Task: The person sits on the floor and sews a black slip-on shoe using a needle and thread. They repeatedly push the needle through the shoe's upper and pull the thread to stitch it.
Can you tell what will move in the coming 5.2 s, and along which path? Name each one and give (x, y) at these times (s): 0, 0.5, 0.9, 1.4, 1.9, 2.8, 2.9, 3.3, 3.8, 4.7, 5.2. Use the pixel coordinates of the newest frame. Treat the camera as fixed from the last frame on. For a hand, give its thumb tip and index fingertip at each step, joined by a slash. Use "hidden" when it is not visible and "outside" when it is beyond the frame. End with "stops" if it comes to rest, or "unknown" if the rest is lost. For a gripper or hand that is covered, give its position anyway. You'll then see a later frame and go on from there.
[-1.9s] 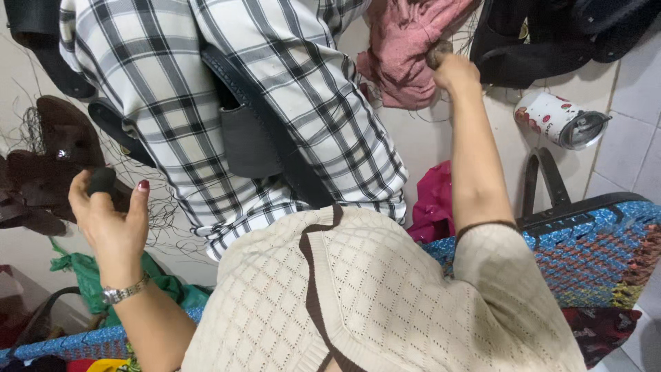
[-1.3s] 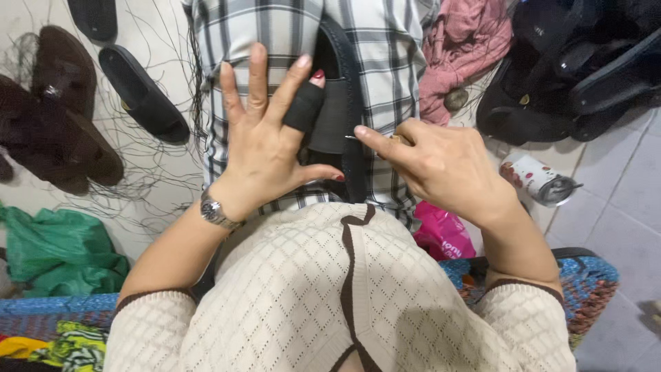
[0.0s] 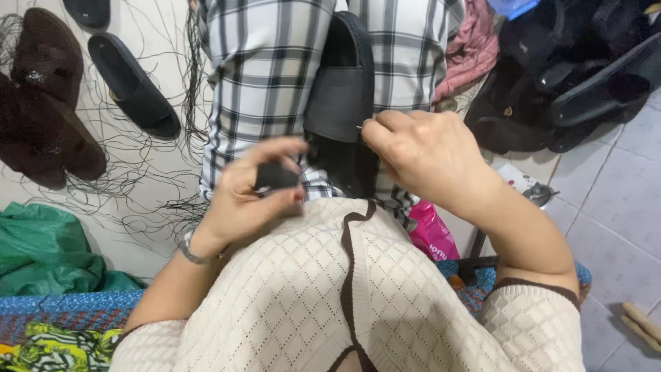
black slide sandal: (342, 105) (341, 108) (342, 109) (342, 109) (342, 109) (342, 109) (342, 109) (342, 109) (353, 107) (342, 90) (343, 105)
wooden-handled sewing awl: (374, 130) (367, 129) (430, 151) (396, 157) (404, 145) (420, 122) (450, 103) (404, 133) (400, 136) (390, 106) (385, 118)
black sewing thread: hidden hidden (392, 142) hidden hidden (425, 104) hidden hidden hidden hidden (304, 160)
left hand: (300, 186)/(300, 174) (329, 153)/(326, 154) (281, 160)/(278, 145) (290, 157)/(284, 139) (177, 136)/(167, 139) (308, 198)/(294, 213) (240, 199)/(258, 190) (332, 173)/(309, 64) (372, 176)/(320, 119) (341, 176)/(318, 144) (294, 181)/(289, 168)
right hand: (384, 141)/(377, 137) (380, 135)/(390, 131) (408, 159)/(428, 145) (416, 153)/(400, 126) (631, 102)/(650, 85) (377, 127)/(381, 127) (433, 97)/(436, 77) (400, 145)/(376, 122) (406, 164)/(374, 120) (393, 109)/(384, 100) (394, 130)/(391, 133)

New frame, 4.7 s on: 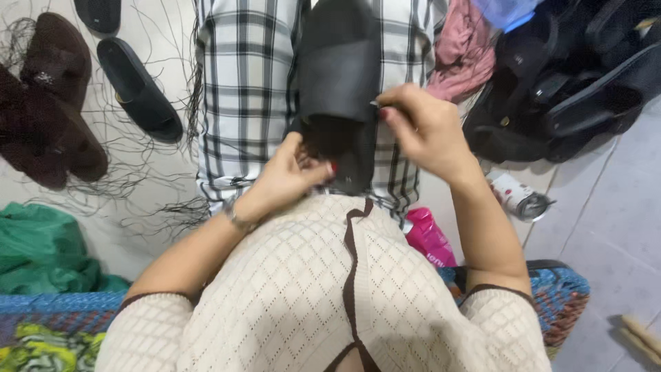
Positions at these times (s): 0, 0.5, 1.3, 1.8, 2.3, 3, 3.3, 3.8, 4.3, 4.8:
black slide sandal: (338, 91) (339, 105) (343, 112) stops
wooden-handled sewing awl: (384, 106) (379, 118) (382, 134) (440, 159) (436, 170) (407, 160) (397, 156) (409, 170) (414, 126) (393, 143)
black sewing thread: hidden (300, 158) hidden hidden (316, 159) (302, 178) (296, 188) (284, 204) hidden hidden
left hand: (337, 175)/(315, 145) (290, 178)/(285, 165) (321, 164)/(320, 155) (305, 170)/(307, 148) (302, 164)/(301, 141) (137, 145)/(105, 141) (298, 173)/(292, 158) (306, 227)/(321, 208) (309, 195)/(285, 206) (223, 119)/(141, 66)
right hand: (387, 109)/(378, 101) (388, 129)/(385, 133) (403, 154)/(378, 138) (406, 181)/(405, 181) (414, 181)/(413, 178) (626, 109)/(611, 121) (410, 128)/(408, 119) (378, 170)/(379, 162) (377, 116)/(379, 122) (394, 148)/(370, 125)

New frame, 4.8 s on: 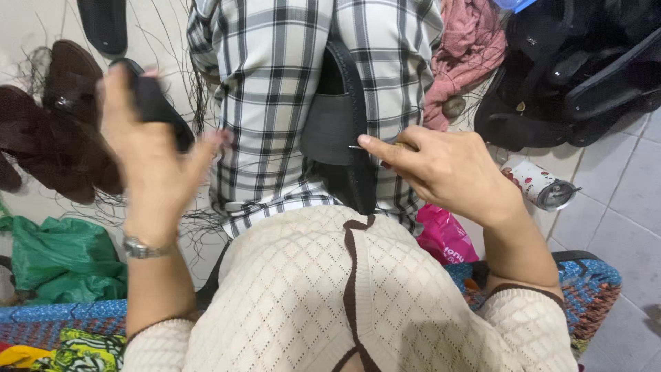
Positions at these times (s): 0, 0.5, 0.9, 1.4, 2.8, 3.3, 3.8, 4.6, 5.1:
wooden-handled sewing awl: (390, 151) (398, 159) (398, 149) (363, 149) (414, 192) (390, 166) (399, 154) (416, 132) (404, 142)
black sewing thread: hidden hidden hidden hidden (297, 172) (297, 171) (342, 150) (423, 113) hidden
left hand: (224, 138)/(143, 97) (369, 183)/(331, 102) (370, 185)/(333, 96) (290, 221)/(301, 214) (291, 176)/(286, 155) (292, 178)/(281, 159) (274, 176)/(259, 145) (307, 204)/(295, 220) (334, 183)/(295, 87)
right hand: (393, 156)/(365, 135) (404, 171)/(366, 137) (375, 157)/(359, 141) (382, 145)/(380, 156) (385, 207)/(378, 210) (383, 144)/(374, 143) (515, 116)/(504, 87) (374, 135)/(376, 139) (402, 152)/(371, 133)

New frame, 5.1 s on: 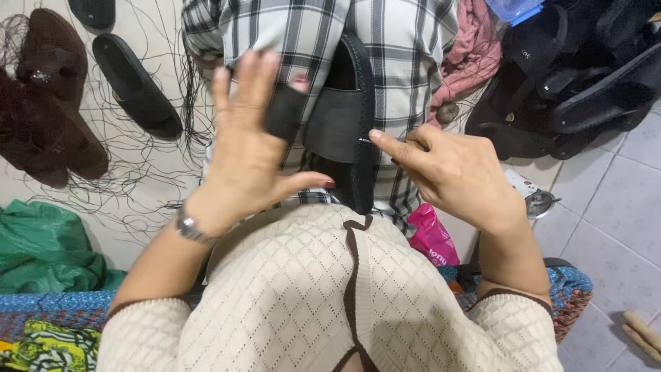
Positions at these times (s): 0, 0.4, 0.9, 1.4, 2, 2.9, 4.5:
wooden-handled sewing awl: (407, 145) (409, 151) (406, 145) (376, 138) (370, 137) (381, 140) (428, 173)
left hand: (332, 181)/(302, 80) (367, 189)/(342, 83) (370, 194)/(341, 88) (363, 189)/(343, 79) (312, 177)/(310, 163) (323, 182)/(323, 169) (272, 163)/(261, 146)
right hand: (403, 155)/(375, 133) (419, 161)/(374, 132) (402, 161)/(378, 135) (373, 146)/(366, 130) (383, 142)/(377, 143) (399, 153)/(381, 136) (423, 165)/(404, 152)

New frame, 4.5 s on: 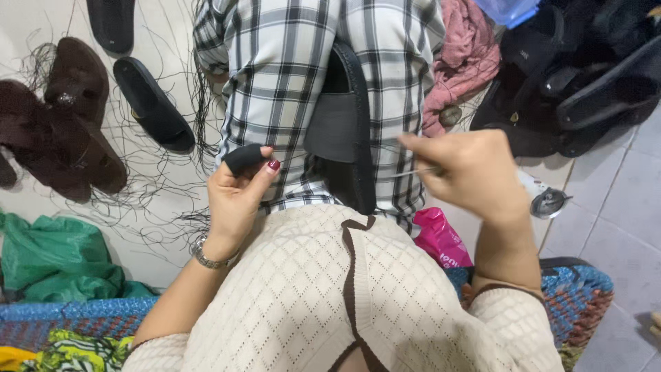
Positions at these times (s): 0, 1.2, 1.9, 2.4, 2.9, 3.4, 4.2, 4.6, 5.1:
wooden-handled sewing awl: (423, 170) hidden (427, 137) (538, 110) (399, 138) (392, 137) (370, 141) (408, 148) (368, 140)
black sewing thread: (388, 165) hidden (439, 120) hidden hidden hidden hidden (320, 180) (356, 163)
left hand: (276, 167)/(266, 152) (184, 151)/(154, 138) (305, 184)/(279, 185) (181, 151)/(172, 169) (351, 183)/(338, 93) (370, 177)/(339, 96) (338, 173)/(305, 122) (314, 204)/(321, 193) (331, 164)/(327, 161)

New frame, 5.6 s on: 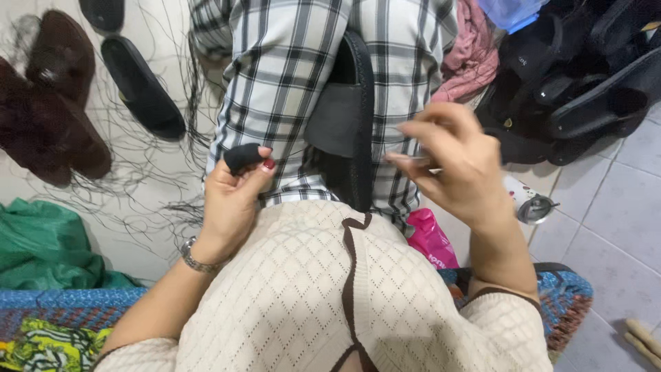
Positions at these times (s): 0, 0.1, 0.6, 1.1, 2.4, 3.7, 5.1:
wooden-handled sewing awl: (426, 161) (419, 165) (394, 163) (572, 146) (415, 136) (403, 136) (450, 171)
black sewing thread: (390, 147) (295, 158) (293, 155) hidden hidden hidden hidden
left hand: (272, 169)/(267, 151) (273, 167)/(269, 150) (272, 163)/(262, 146) (248, 157)/(241, 162) (340, 180)/(329, 71) (344, 165)/(310, 117) (263, 157)/(259, 135)
right hand: (388, 169)/(404, 133) (387, 156)/(391, 139) (401, 144)/(392, 140) (469, 112)/(479, 94) (407, 145)/(382, 123) (386, 140)/(386, 127) (460, 180)/(440, 169)

